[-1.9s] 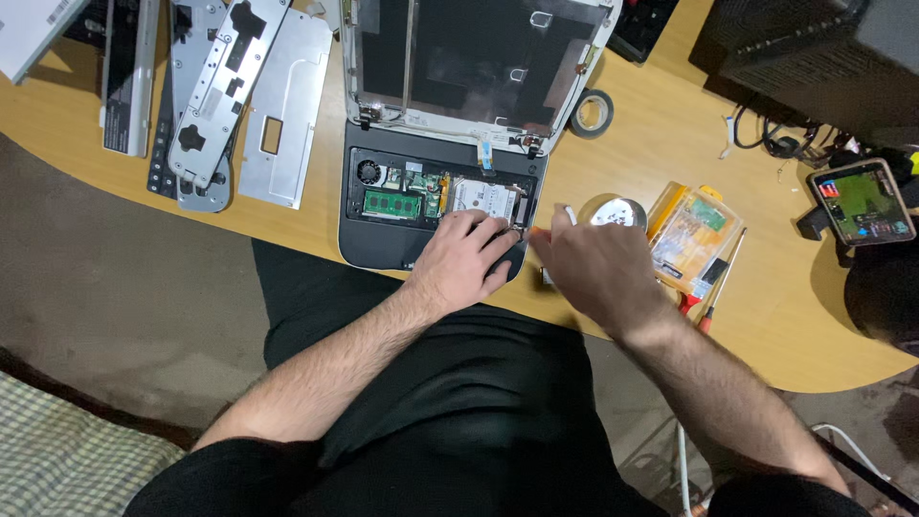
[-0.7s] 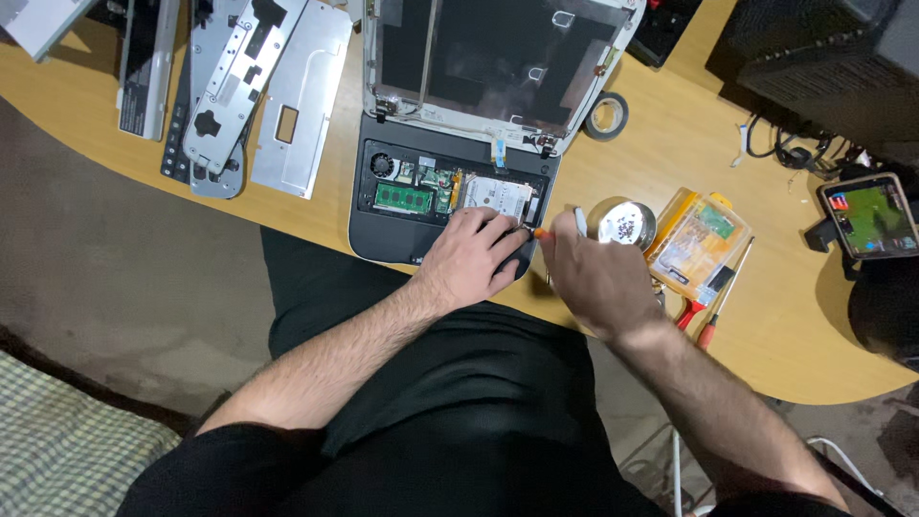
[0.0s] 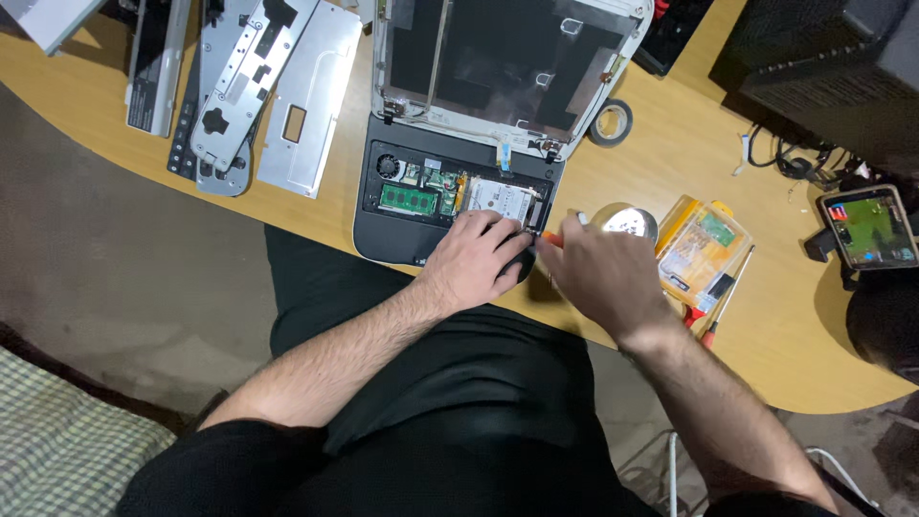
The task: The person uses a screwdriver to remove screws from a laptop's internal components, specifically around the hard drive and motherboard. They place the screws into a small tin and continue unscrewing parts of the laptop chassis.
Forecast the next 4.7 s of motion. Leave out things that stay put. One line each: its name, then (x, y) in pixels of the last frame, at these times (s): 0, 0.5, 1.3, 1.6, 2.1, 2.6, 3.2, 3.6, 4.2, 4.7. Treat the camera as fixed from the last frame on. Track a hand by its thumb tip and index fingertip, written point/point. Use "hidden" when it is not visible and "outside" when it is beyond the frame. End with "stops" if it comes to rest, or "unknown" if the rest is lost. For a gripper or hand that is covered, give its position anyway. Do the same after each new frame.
orange-handled screwdriver: (551, 240) (551, 233) (552, 235) (552, 236) (549, 235) (542, 233) (544, 236) (546, 236) (559, 282) (544, 279)
left hand: (520, 263)/(524, 239) (520, 264)/(525, 240) (521, 264)/(526, 238) (520, 264)/(527, 237) (521, 263)/(527, 237) (519, 263)/(525, 238) (520, 263)/(525, 239) (520, 265)/(525, 239) (393, 252)/(391, 235) (372, 245)/(363, 213)
right hand: (541, 242)/(570, 252) (557, 233)/(575, 246) (548, 236)/(571, 242) (542, 245)/(567, 246) (542, 227)/(573, 241) (539, 241)/(553, 247) (544, 242)/(554, 245) (539, 244)/(557, 239) (546, 285)/(556, 273) (545, 283)/(537, 280)

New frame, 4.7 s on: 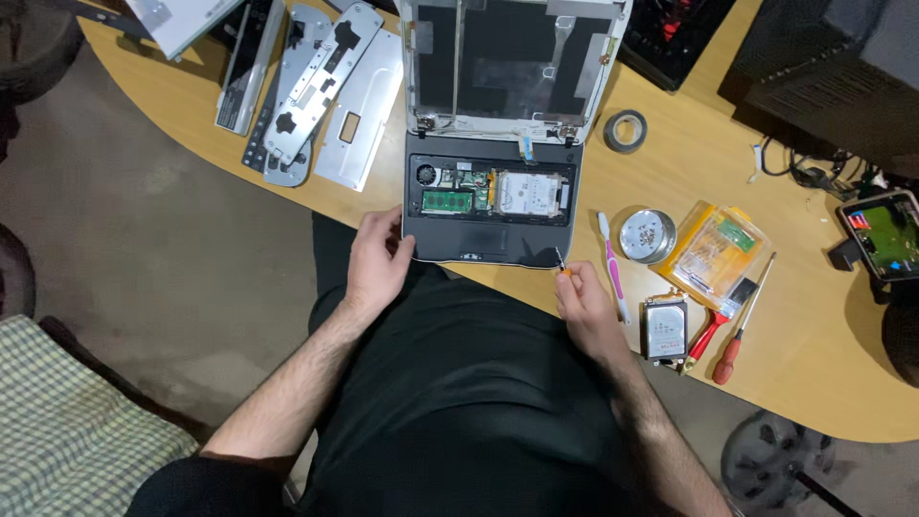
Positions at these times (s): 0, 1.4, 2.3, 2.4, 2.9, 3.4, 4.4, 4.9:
orange-handled screwdriver: (566, 271) (597, 223) (556, 177) (553, 180) (558, 184) (559, 180) (555, 181) (552, 183)
left hand: (408, 238)/(401, 209) (516, 213)/(506, 180) (519, 223)/(515, 191) (519, 221)/(515, 190) (517, 218)/(506, 192) (521, 214)/(504, 176) (500, 187)/(500, 172) (500, 182)/(499, 172)
right hand: (566, 275)/(559, 273) (592, 220)/(597, 212) (544, 174)/(567, 165) (542, 176)/(563, 166) (549, 178)/(573, 172) (550, 173)/(579, 166) (542, 174)/(566, 169) (541, 177)/(565, 172)

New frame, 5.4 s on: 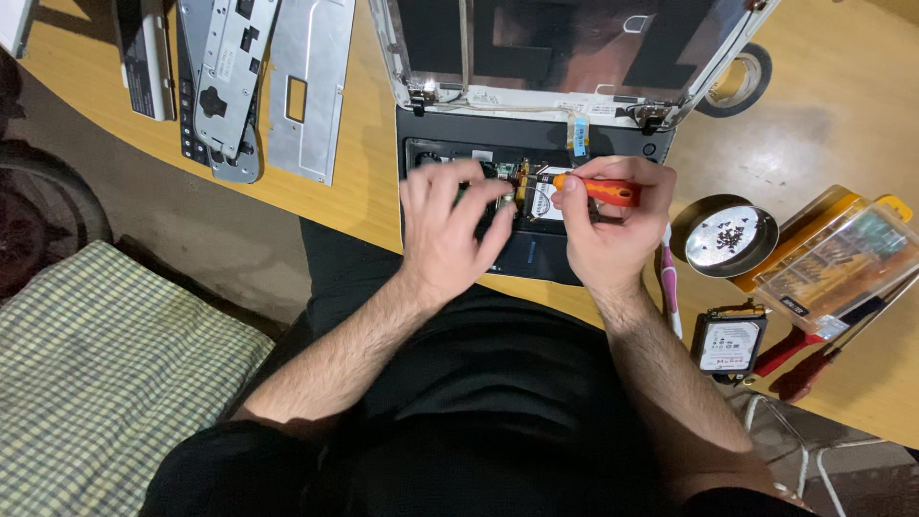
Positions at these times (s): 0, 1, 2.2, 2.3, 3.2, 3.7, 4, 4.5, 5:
left hand: (509, 206)/(507, 193) (525, 234)/(522, 183) (528, 232)/(523, 179) stops
right hand: (567, 175)/(609, 168) (564, 174)/(605, 163) (573, 173)/(614, 161) (575, 173)/(615, 160) (579, 170)/(630, 168) (579, 173)/(631, 170) (582, 174)/(633, 170) (577, 173)/(632, 170) (557, 177)/(617, 166)

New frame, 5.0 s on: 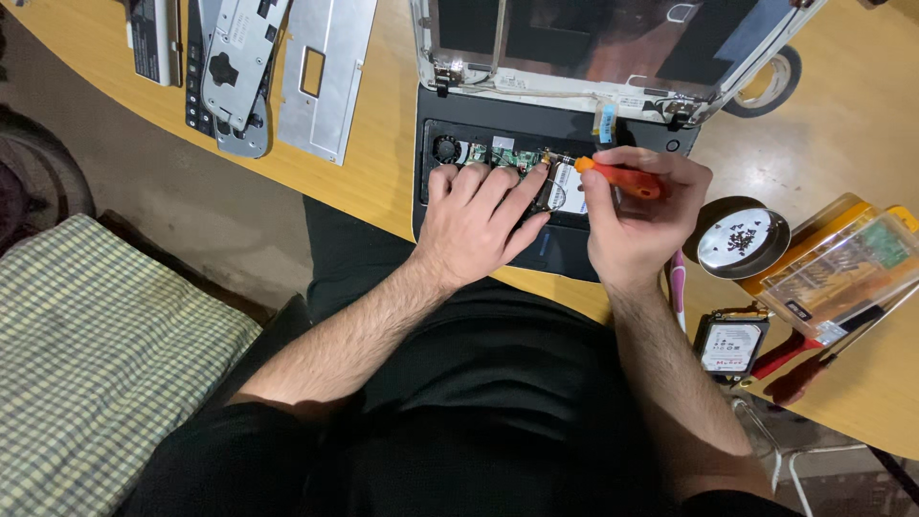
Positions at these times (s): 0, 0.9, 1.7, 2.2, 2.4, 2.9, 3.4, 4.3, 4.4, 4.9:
orange-handled screwdriver: (609, 172) (600, 170) (598, 171) (599, 170) (598, 171) (597, 170) (597, 172) (575, 210) (573, 207) (571, 203)
left hand: (548, 216)/(547, 166) (547, 216)/(549, 168) (548, 214)/(547, 167) (546, 214)/(548, 166) (547, 215)/(549, 167) (548, 214)/(549, 167) (548, 213)/(549, 166) (534, 213)/(538, 182) (534, 212)/(536, 185) (527, 205)/(532, 175)
right hand: (580, 167)/(644, 158) (583, 168)/(613, 161) (584, 171)/(607, 168) (585, 169)/(608, 171) (584, 169)/(607, 171) (586, 170)/(610, 177) (584, 171)/(609, 180) (562, 198)/(570, 191) (561, 195)/(566, 192) (562, 192)/(561, 190)

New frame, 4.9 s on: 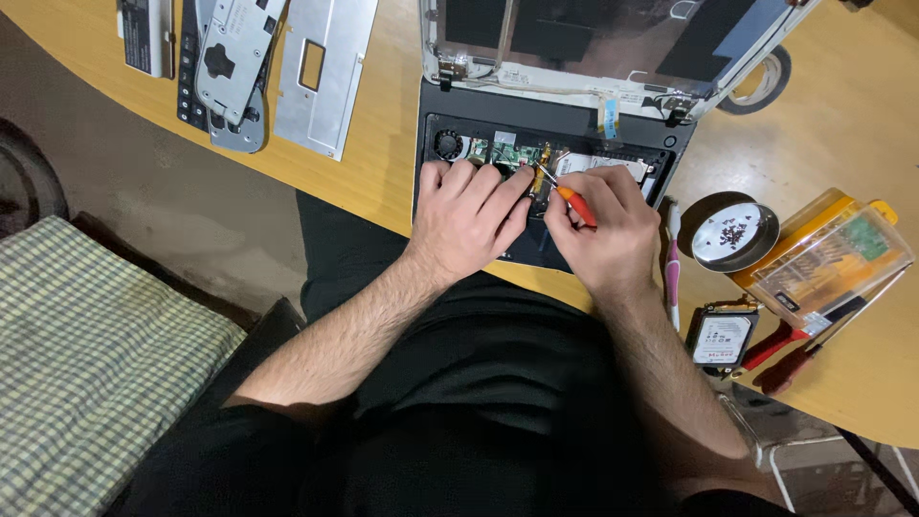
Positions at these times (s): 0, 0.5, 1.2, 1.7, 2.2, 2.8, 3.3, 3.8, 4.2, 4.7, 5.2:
orange-handled screwdriver: (570, 197) (569, 197) (565, 197) (579, 208) (573, 196) (564, 189) (560, 190) (555, 184) (552, 182) (548, 181) (560, 191)
left hand: (528, 198)/(533, 168) (529, 200)/(532, 171) (528, 199)/(532, 171) (526, 198)/(533, 170) (525, 200)/(531, 175) (525, 198)/(527, 175) (522, 195)/(530, 165) (523, 196)/(528, 164) (524, 198)/(524, 178) (523, 196)/(517, 181) (522, 195)/(530, 157)
right hand: (561, 186)/(561, 184) (566, 185)/(562, 185) (561, 183)/(561, 183) (574, 198)/(569, 187) (557, 178)/(555, 164) (547, 170)/(546, 162) (548, 167)/(547, 158) (548, 167)/(548, 158) (545, 171)/(546, 159) (541, 177)/(546, 164) (546, 170)/(546, 162)

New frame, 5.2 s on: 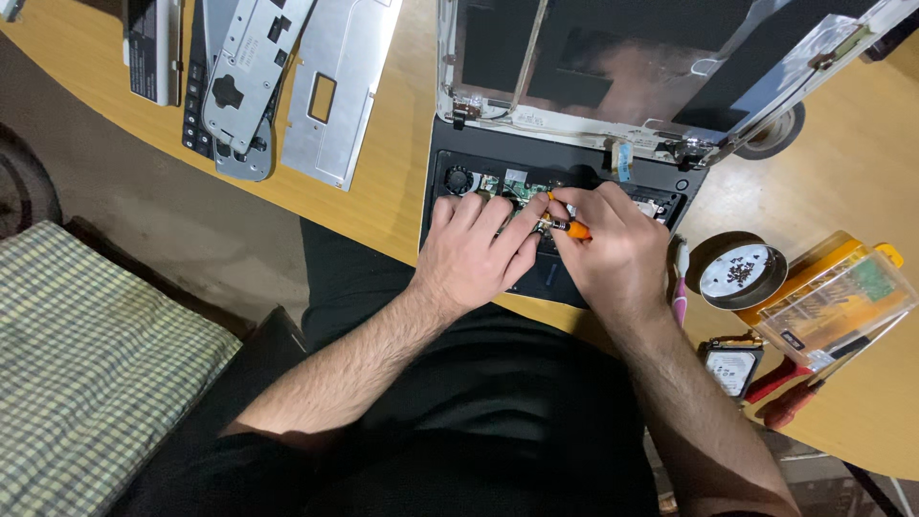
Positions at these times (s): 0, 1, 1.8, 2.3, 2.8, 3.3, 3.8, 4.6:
orange-handled screwdriver: (573, 228) (575, 226) (575, 224) (578, 225) (593, 234) (583, 229) (575, 226) (573, 225)
right hand: (558, 207)/(559, 199) (562, 207)/(558, 199) (560, 207)/(558, 202) (560, 205)/(557, 199) (563, 230)/(583, 206) (578, 229)/(573, 213) (571, 224)/(568, 208) (574, 221)/(568, 209)

